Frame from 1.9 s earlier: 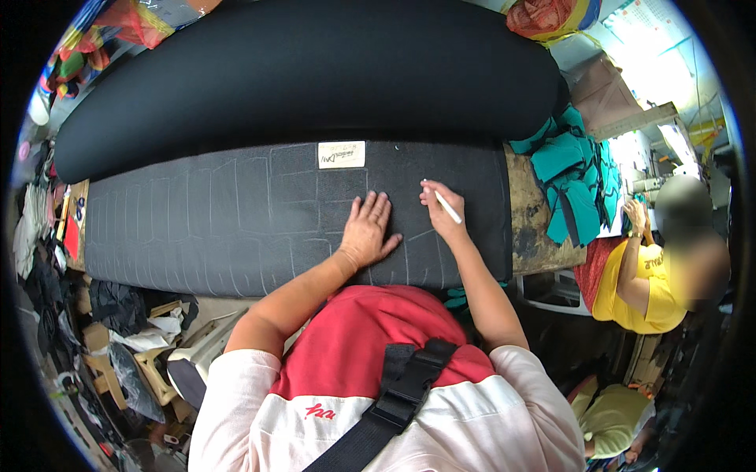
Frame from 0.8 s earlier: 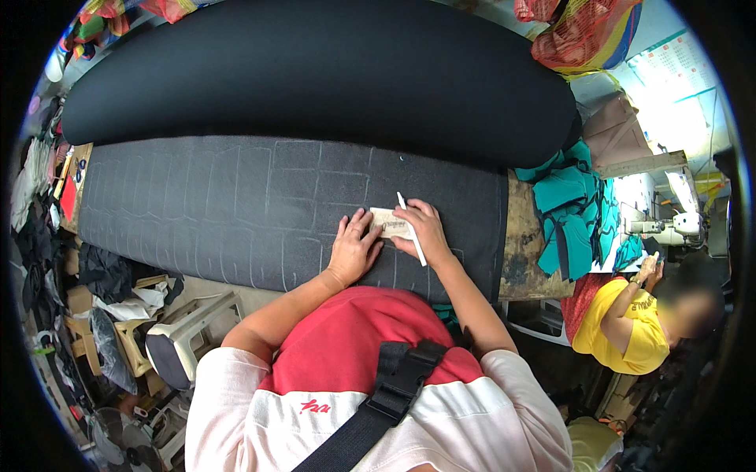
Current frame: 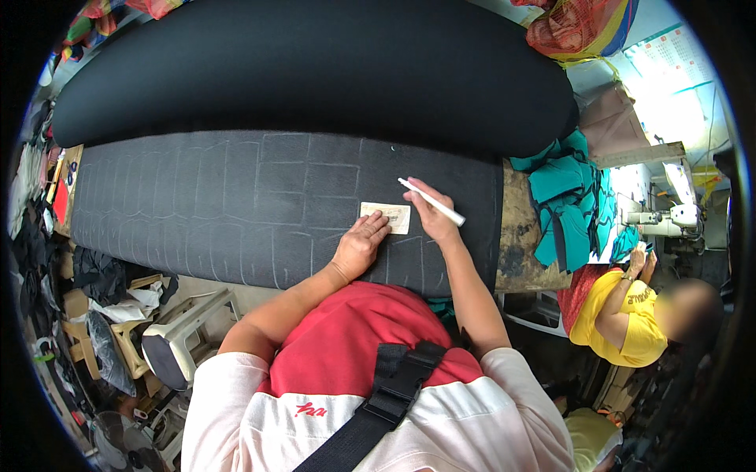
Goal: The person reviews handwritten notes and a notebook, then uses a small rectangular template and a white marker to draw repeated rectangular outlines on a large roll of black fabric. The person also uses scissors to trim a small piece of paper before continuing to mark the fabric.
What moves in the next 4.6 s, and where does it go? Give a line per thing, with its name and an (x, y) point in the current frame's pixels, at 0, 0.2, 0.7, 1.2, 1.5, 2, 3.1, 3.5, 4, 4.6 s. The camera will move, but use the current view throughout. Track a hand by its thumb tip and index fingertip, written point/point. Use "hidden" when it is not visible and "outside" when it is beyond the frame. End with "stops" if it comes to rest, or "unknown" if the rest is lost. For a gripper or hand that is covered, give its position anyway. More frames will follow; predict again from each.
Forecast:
small rectangular cardboard template: (385, 218) (384, 217) (385, 218) (385, 219) (385, 219) (386, 214) (384, 187) (387, 161) (375, 151) (388, 155)
white marker pen: (432, 202) (408, 198) (430, 222) (414, 245) (413, 252) (461, 234) (436, 176) (440, 194) (395, 145) (440, 168)
left hand: (376, 239)/(388, 227) (376, 239)/(387, 227) (375, 238)/(386, 228) (368, 236)/(382, 207) (370, 234)/(386, 214) (388, 228)/(393, 217) (380, 202)/(387, 194) (384, 175)/(390, 166) stops
right hand: (411, 193)/(408, 185) (384, 196)/(385, 194) (418, 210)/(419, 213) (397, 233)/(400, 229) (391, 249)/(390, 241) (444, 222)/(446, 220) (413, 172)/(416, 172) (422, 186)/(423, 187) (379, 141)/(383, 140) (424, 170)/(426, 173)

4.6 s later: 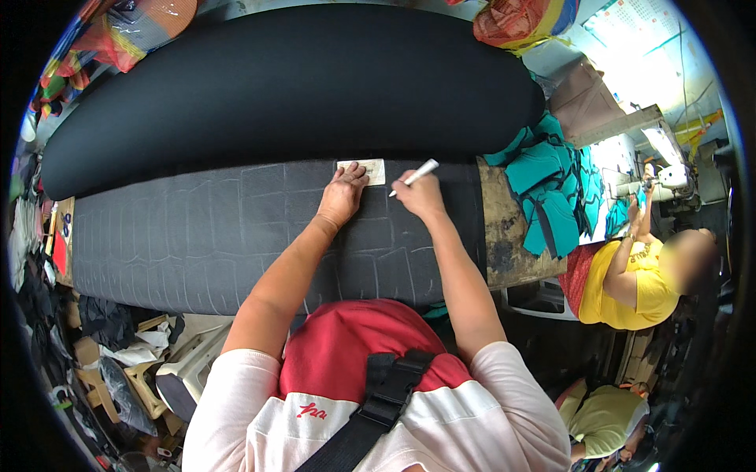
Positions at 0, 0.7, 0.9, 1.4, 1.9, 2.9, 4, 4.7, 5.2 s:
small rectangular cardboard template: (363, 172) (414, 228) (414, 230) (409, 228) (414, 230) (409, 205) (396, 197) (408, 174) (402, 174)
white marker pen: (415, 177) (441, 233) (447, 230) (436, 220) (458, 250) (440, 197) (417, 190) (461, 198) (432, 165)
left hand: (360, 187)/(366, 177) (415, 257)/(421, 236) (409, 254)/(419, 237) (410, 249)/(418, 238) (409, 248)/(418, 236) (410, 219)/(412, 210) (404, 218)/(411, 209) (404, 186)/(410, 180) (402, 187)/(408, 180)
right hand: (399, 182)/(402, 183) (430, 242)/(428, 216) (432, 229)/(433, 207) (421, 217)/(422, 214) (439, 247)/(439, 248) (423, 192)/(423, 188) (405, 188)/(405, 187) (443, 189)/(442, 189) (419, 159)/(419, 159)

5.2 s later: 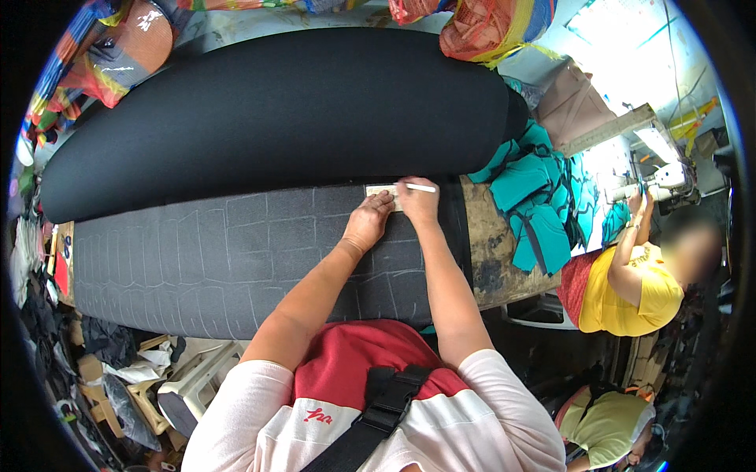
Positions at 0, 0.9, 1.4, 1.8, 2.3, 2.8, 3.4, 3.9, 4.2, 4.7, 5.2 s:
small rectangular cardboard template: (385, 197) (206, 246) (219, 255) (219, 253) (214, 328) (261, 186) (342, 324) (230, 126) (230, 109) (226, 109) (223, 107)
white marker pen: (415, 186) (455, 273) (455, 274) (456, 273) (486, 192) (489, 199) (470, 31) (510, 67) (407, 237) (352, 270) (447, 263)
black fabric sheet with white outlines: (270, 262) (270, 262) (270, 262) (268, 263) (274, 270) (286, 251) (282, 217) (288, 189) (285, 175) stops
left hand: (386, 210)/(391, 203) (252, 249)/(213, 232) (283, 259)/(230, 239) (278, 242)/(224, 231) (222, 342)/(232, 318) (265, 193)/(261, 182) (343, 322)/(341, 322) (239, 126)/(229, 127) (237, 102)/(225, 110) (238, 104)/(223, 116) (233, 101)/(218, 101)
right hand: (401, 181)/(401, 181) (441, 261)/(460, 256) (442, 260)/(460, 255) (444, 258)/(456, 256) (467, 161)/(474, 172) (441, 193)/(476, 170) (445, 45)/(462, 52) (463, 64)/(481, 65) (372, 248)/(377, 251) (342, 280)/(363, 296) (440, 277)/(453, 296)

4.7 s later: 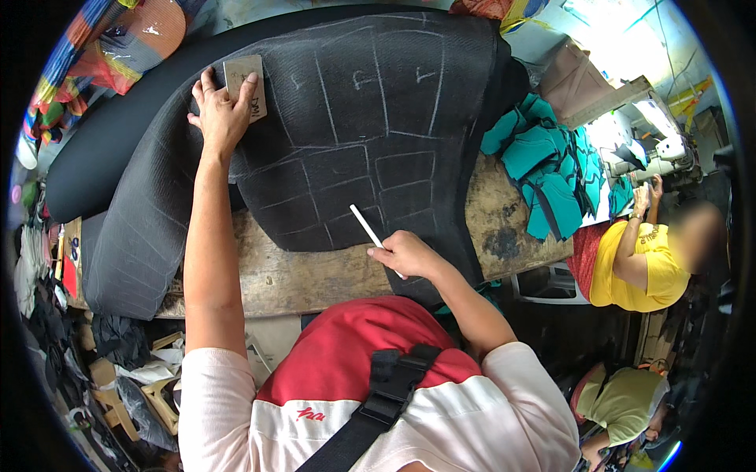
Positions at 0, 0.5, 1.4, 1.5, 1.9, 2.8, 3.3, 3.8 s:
small rectangular cardboard template: (244, 87) (241, 86) (226, 128) (214, 143) (213, 223) (344, 321) (501, 256) (478, 248)
white marker pen: (376, 240) (467, 228) (465, 190) (452, 203) (482, 333) (452, 324) (531, 253) (491, 239)
black fabric sheet with white outlines: (301, 153) (300, 150) (304, 162) (302, 172) (320, 243) (294, 253) (324, 244) (332, 239)
left hand: (258, 81)/(240, 96) (252, 79)/(235, 82) (227, 117)/(227, 108) (214, 131)/(219, 126) (216, 219)/(231, 216) (344, 324)/(348, 311) (430, 263)/(423, 225) (400, 209)/(380, 163)
right hand: (366, 249)/(387, 265) (462, 241)/(475, 261) (440, 177)/(467, 162) (431, 191)/(449, 178) (470, 317)/(482, 315) (434, 311)/(446, 300) (515, 240)/(522, 230) (478, 229)/(478, 218)

